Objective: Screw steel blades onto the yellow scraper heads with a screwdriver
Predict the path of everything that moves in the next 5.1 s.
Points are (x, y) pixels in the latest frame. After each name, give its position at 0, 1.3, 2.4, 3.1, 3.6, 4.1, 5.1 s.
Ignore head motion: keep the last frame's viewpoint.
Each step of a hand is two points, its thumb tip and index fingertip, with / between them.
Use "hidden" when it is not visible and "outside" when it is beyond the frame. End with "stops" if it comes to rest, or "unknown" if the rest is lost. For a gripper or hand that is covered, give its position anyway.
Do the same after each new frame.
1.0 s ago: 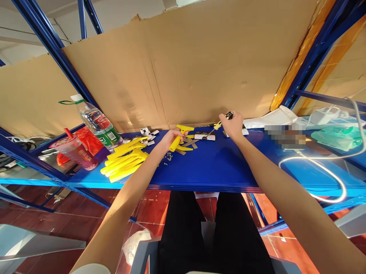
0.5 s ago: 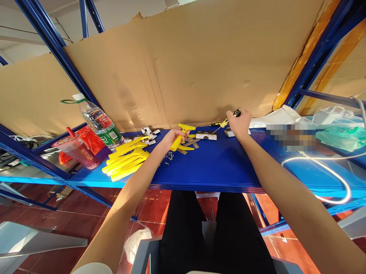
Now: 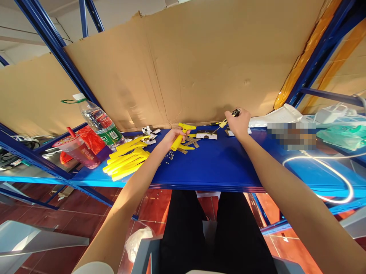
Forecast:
yellow and black screwdriver: (225, 122) (221, 117) (216, 120) (214, 120) (213, 120) (208, 119) (204, 117)
yellow scraper with steel blade: (180, 139) (187, 141) (189, 144) (187, 142) (187, 142) (187, 142) (181, 134)
left hand: (184, 136)/(186, 127) (190, 140)/(197, 131) (192, 142)/(199, 133) (191, 140)/(197, 131) (191, 141)/(197, 132) (195, 138)/(189, 130) (191, 131)/(181, 122)
right hand: (228, 114)/(234, 117) (223, 104)/(230, 112) (217, 107)/(227, 115) unknown

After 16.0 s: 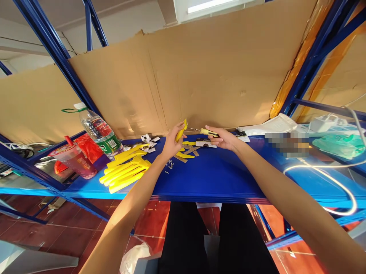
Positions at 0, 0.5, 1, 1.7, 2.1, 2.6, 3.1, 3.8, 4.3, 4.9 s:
yellow and black screwdriver: (205, 132) (207, 134) (216, 124) (214, 134) (215, 137) (222, 134) (225, 134) (227, 131) (233, 129) (227, 130)
yellow scraper with steel blade: (180, 135) (181, 131) (170, 133) (173, 133) (181, 130) (184, 127) (182, 126) (196, 128) (204, 133) (202, 128)
black and white card sleeve: (206, 143) (206, 143) (206, 143) (206, 143) (208, 138) (210, 137) (207, 139) (207, 143) (210, 139) (207, 138)
left hand: (187, 136)/(187, 128) (181, 136)/(189, 127) (176, 128)/(166, 121) (176, 128)/(169, 121) (182, 119)/(176, 120) (180, 119)/(174, 119) (176, 123)/(169, 120) (196, 123)/(193, 118) (202, 126)/(200, 122) (202, 120)/(200, 117)
right hand: (204, 126)/(208, 131) (204, 128)/(208, 137) (209, 122)/(214, 133) (206, 144)/(212, 138) (210, 140)/(216, 138) (207, 139)/(220, 140) (209, 136)/(220, 139) (208, 136)/(221, 138) (214, 132)/(227, 134) (210, 138)/(221, 136)

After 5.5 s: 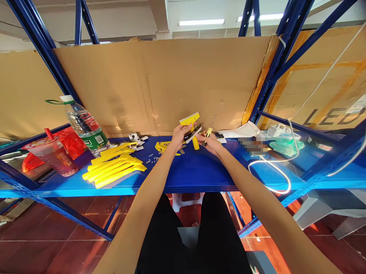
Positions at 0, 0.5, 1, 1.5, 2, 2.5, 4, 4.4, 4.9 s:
yellow scraper with steel blade: (193, 131) (196, 135) (202, 129) (198, 134) (193, 132) (196, 128) (189, 134) (194, 131) (191, 130)
black and white card sleeve: (193, 135) (193, 133) (199, 128) (196, 128) (191, 130) (197, 124) (188, 135) (189, 129) (183, 125)
left hand: (194, 124)/(192, 120) (195, 126)/(193, 126) (198, 127)/(194, 125) (191, 126)/(188, 128) (182, 124)/(188, 126) (198, 129)/(196, 128) (176, 121)/(188, 121) (178, 130)/(186, 128) (172, 123)/(181, 120)

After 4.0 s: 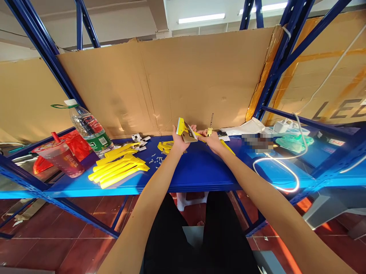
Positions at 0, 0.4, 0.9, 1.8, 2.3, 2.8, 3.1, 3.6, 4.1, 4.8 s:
yellow and black screwdriver: (210, 131) (213, 129) (212, 130) (208, 132) (217, 128) (219, 130) (218, 129) (207, 134) (206, 134) (209, 131)
yellow scraper with steel blade: (191, 132) (197, 130) (193, 129) (190, 136) (205, 142) (212, 145) (215, 148) stops
black and white card sleeve: (189, 134) (191, 127) (184, 124) (182, 126) (199, 129) (209, 137) (207, 138) stops
yellow scraper handle without blade: hidden hidden hidden hidden hidden hidden hidden (116, 154) (125, 139) (235, 180)
left hand: (178, 120)/(190, 120) (180, 129)/(188, 127) (174, 123)/(182, 119) (182, 124)/(179, 126) (198, 131)/(194, 131) (186, 127)/(185, 125) (172, 133)/(171, 133) (124, 165)/(127, 160) (127, 136)/(129, 126) (242, 190)/(234, 169)
right hand: (195, 136)/(207, 136) (197, 133)/(210, 135) (196, 135)/(209, 135) (193, 135)/(205, 137) (201, 130)/(211, 132) (215, 136)/(217, 136) (214, 129)/(215, 131) (205, 136)/(206, 137) (204, 136)/(205, 137) (203, 131)/(208, 136)

